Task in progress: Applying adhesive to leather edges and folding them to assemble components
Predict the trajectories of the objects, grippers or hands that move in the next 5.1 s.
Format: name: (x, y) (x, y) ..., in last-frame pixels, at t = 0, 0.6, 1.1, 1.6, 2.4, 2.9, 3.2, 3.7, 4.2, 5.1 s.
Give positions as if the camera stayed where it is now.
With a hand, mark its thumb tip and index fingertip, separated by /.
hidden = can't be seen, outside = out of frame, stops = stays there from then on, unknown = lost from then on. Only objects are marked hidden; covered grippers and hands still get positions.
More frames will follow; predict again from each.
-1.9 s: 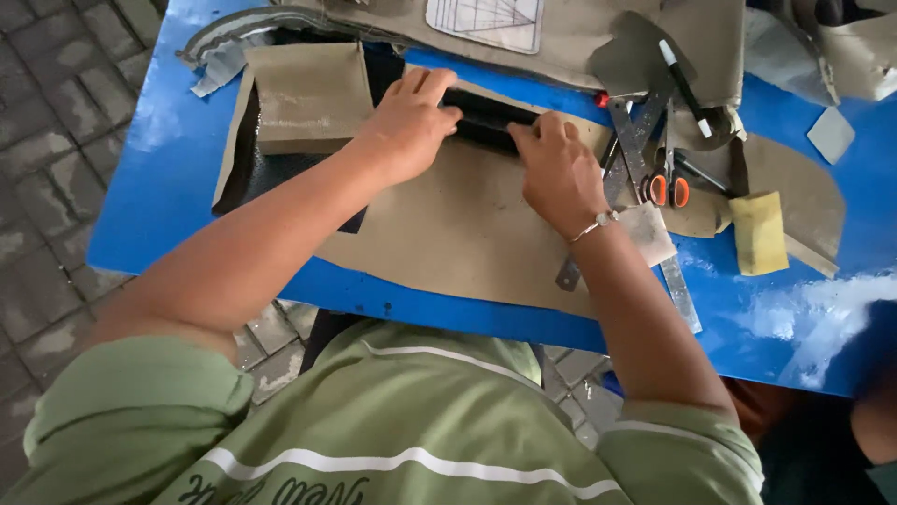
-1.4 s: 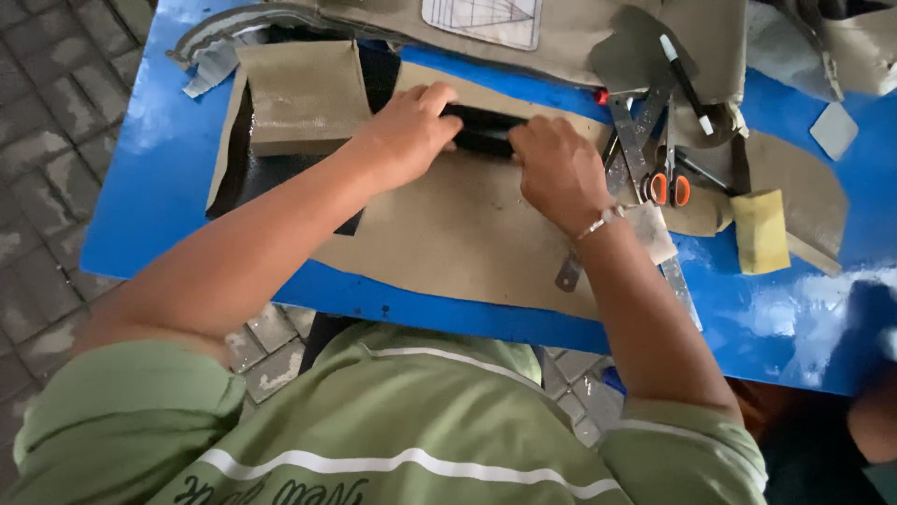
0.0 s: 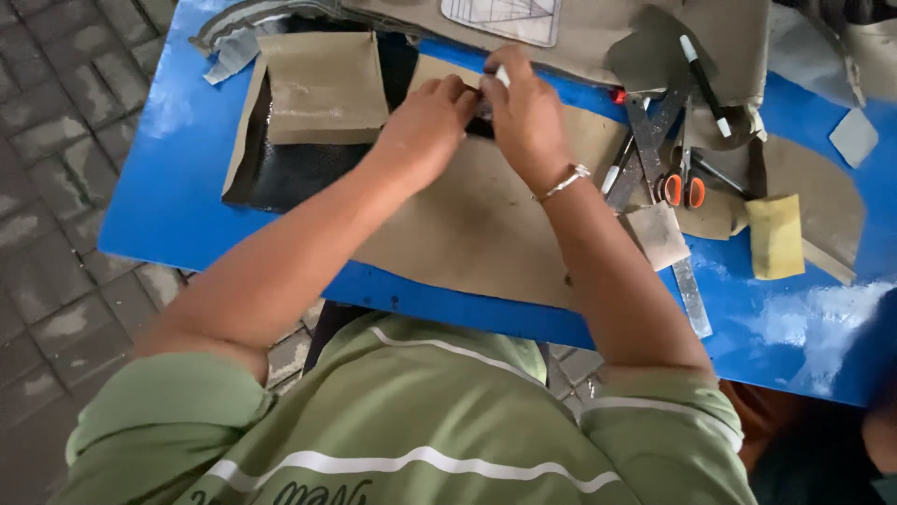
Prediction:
black leather strip with grey backing: (481, 121) (479, 121) (507, 121) (501, 112) (498, 109) (499, 124) (503, 120) (504, 107) (501, 105) (483, 114)
small white glue bottle: (498, 81) (476, 81) hidden hidden hidden hidden hidden (535, 71) (529, 71) (544, 102)
left hand: (464, 125)/(477, 102) (446, 116)/(453, 93) (442, 117)/(461, 102) (441, 126)/(459, 109) (450, 114)/(470, 98) (461, 123)/(490, 103) (468, 142)/(480, 111) (466, 105)/(484, 97) (476, 102)/(484, 101) (514, 60)/(507, 53)
right hand: (491, 80)/(489, 70) (469, 84)/(471, 72) (591, 150)/(563, 113) (540, 139)/(550, 111) (529, 140)/(524, 126) (552, 147)/(543, 153) (527, 142)/(540, 140) (548, 83)/(538, 44) (522, 59)/(522, 45) (543, 118)/(532, 97)

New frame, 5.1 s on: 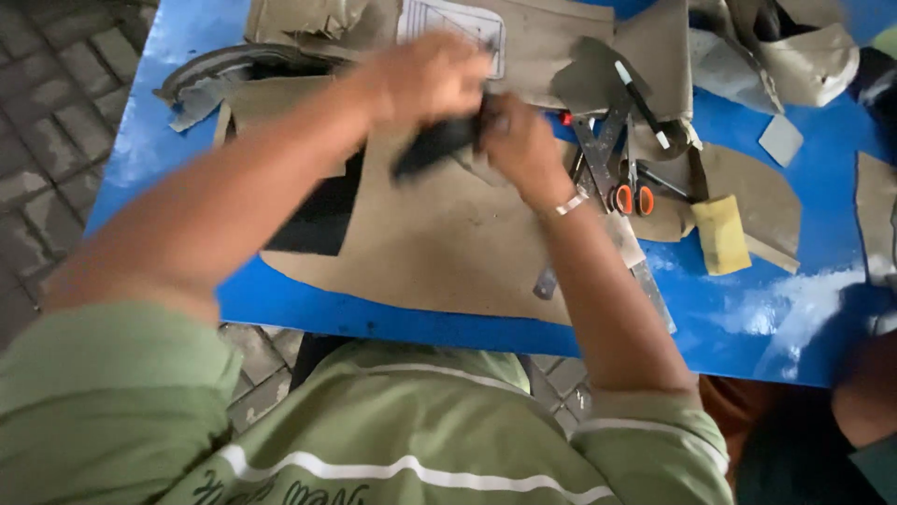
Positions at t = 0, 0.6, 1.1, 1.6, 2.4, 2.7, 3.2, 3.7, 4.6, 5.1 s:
black leather strip with grey backing: (442, 140) (467, 76) (497, 18) (459, 99) (464, 113) (463, 102) (466, 112) stops
small white glue bottle: (496, 126) hidden hidden hidden (489, 161) (445, 137) (427, 156) (463, 168) (425, 164) (457, 166)
left hand: (465, 90)/(457, 85) (430, 119)/(440, 116) (465, 46)/(441, 63) (412, 157)/(411, 175) (403, 202)/(411, 197) (409, 194)/(404, 201) (411, 175)/(395, 172) (406, 177)/(426, 165) (401, 183)/(406, 182) (407, 187)/(425, 162)
right hand: (497, 141)/(486, 123) (490, 133)/(486, 112) (525, 54)/(525, 41) (495, 182)/(500, 183) (491, 163)/(481, 153) (444, 115)/(440, 135) (422, 157)/(426, 145) (452, 167)/(459, 159) (421, 167)/(424, 158) (447, 168)/(456, 160)

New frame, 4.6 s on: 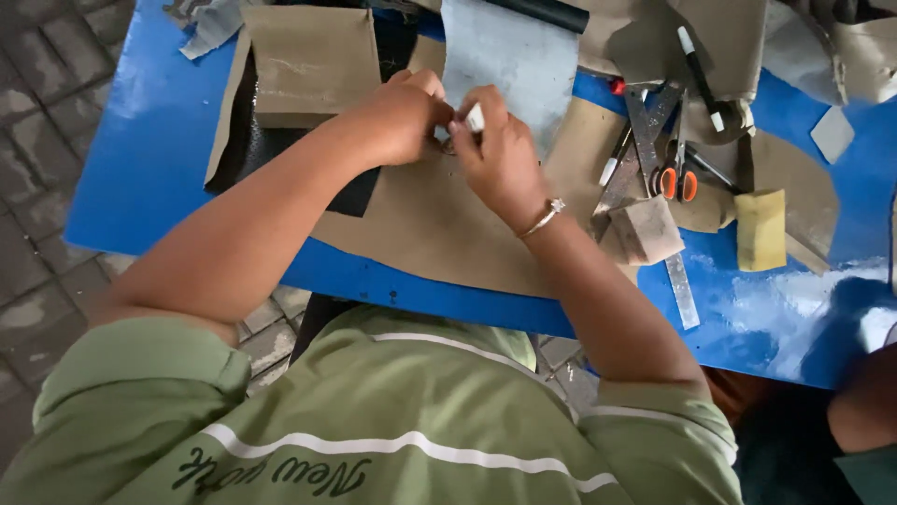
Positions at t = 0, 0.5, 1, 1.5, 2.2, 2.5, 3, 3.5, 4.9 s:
black leather strip with grey backing: (510, 67) (508, 72) (511, 81) stops
small white glue bottle: (468, 123) (503, 130) (566, 151) (550, 160) (528, 172) (519, 177) (519, 169) (519, 160) hidden
left hand: (433, 142)/(438, 141) (439, 147)/(461, 121) (449, 142)/(467, 143) (444, 135)/(451, 149) (436, 138)/(451, 143) (457, 153)/(463, 153) (431, 131)/(447, 143) (443, 129)/(454, 140) (453, 133)/(462, 136)
right hand: (463, 127)/(467, 117) (491, 130)/(503, 122) (555, 148)/(562, 142) (526, 169)/(520, 162) (524, 169)/(513, 162) (517, 177)/(516, 164) (531, 161)/(528, 170) (537, 160)/(524, 156) (523, 161)/(507, 150)

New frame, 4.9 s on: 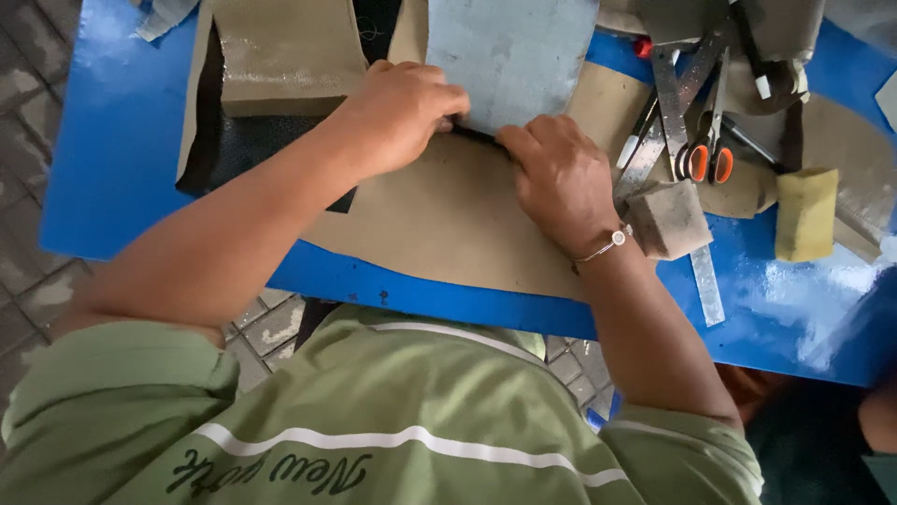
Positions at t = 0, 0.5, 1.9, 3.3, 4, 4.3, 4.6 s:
black leather strip with grey backing: (509, 59) (508, 54) (505, 37) (511, 27) (510, 38) stops
small white glue bottle: hidden hidden (481, 81) (440, 75) hidden hidden hidden
left hand: (445, 119)/(456, 122) (458, 141)/(465, 132) (489, 191)/(484, 140) (471, 184)/(465, 135) (472, 153)/(466, 145) (472, 140)/(465, 137) (466, 132)/(455, 133)
right hand: (523, 151)/(504, 139) (519, 152)/(513, 145) (456, 82)/(462, 90) (424, 76)/(431, 80) (539, 124)/(540, 116) (521, 153)/(530, 134) (518, 149)/(526, 136)

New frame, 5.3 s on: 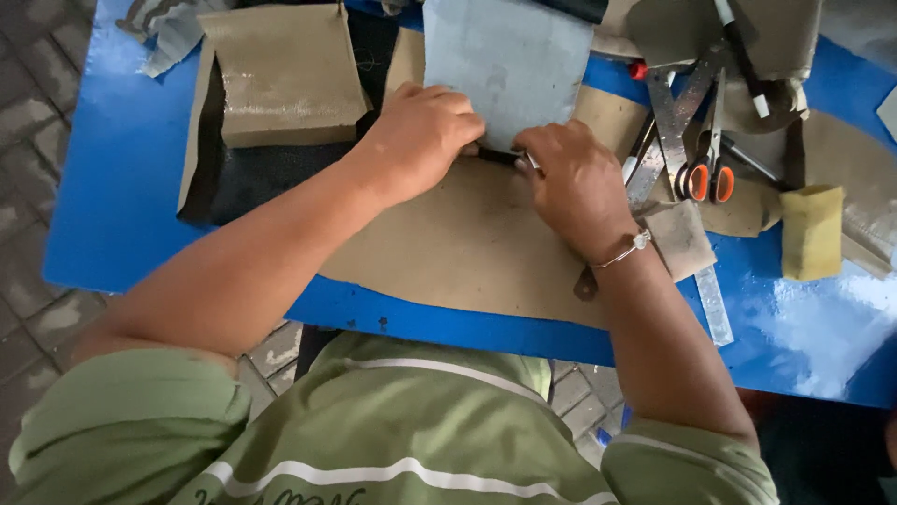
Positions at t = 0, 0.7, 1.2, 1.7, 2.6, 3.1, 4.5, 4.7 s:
black leather strip with grey backing: (506, 70) (505, 69) (503, 69) (503, 65) (502, 61) (500, 56) (507, 47) (501, 52)
small white glue bottle: (531, 160) (535, 164) (535, 165) (552, 115) (514, 106) (516, 103) (436, 79) (521, 101)
left hand: (462, 137)/(459, 147) (449, 134)/(456, 143) (496, 212)/(503, 147) (505, 221)/(504, 147) (502, 230)/(504, 151) (498, 234)/(494, 152) (500, 213)/(473, 157) (505, 229)/(483, 142)
right hand: (525, 163)/(522, 153) (522, 159)/(526, 151) (522, 162)/(525, 156) (539, 115)/(523, 96) (495, 102)/(497, 109) (493, 107)/(495, 108) (424, 88)/(430, 85) (504, 103)/(506, 103)

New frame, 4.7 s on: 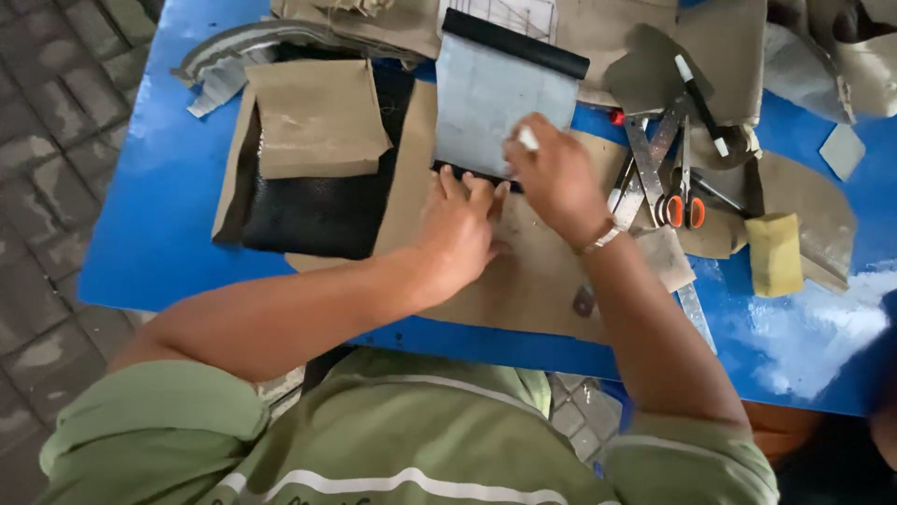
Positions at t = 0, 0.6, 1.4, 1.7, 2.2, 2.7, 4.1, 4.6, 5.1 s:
small white glue bottle: (524, 142) (526, 166) (529, 194) (532, 192) (532, 189) (536, 184) (553, 167) (444, 127) (540, 152)
left hand: (509, 253)/(490, 177) (477, 183)/(463, 180) (469, 173)/(461, 178) (467, 167)/(455, 181) (470, 162)/(460, 172) (433, 165)/(446, 179) (495, 227)/(503, 171) (486, 230)/(488, 183) (507, 245)/(511, 180)
right hand: (509, 143)/(510, 143) (524, 194)/(530, 172) (522, 198)/(532, 190) (529, 196)/(533, 192) (537, 190)/(535, 188) (549, 187)/(532, 178) (534, 152)/(539, 160) (440, 102)/(440, 124) (516, 148)/(525, 152)

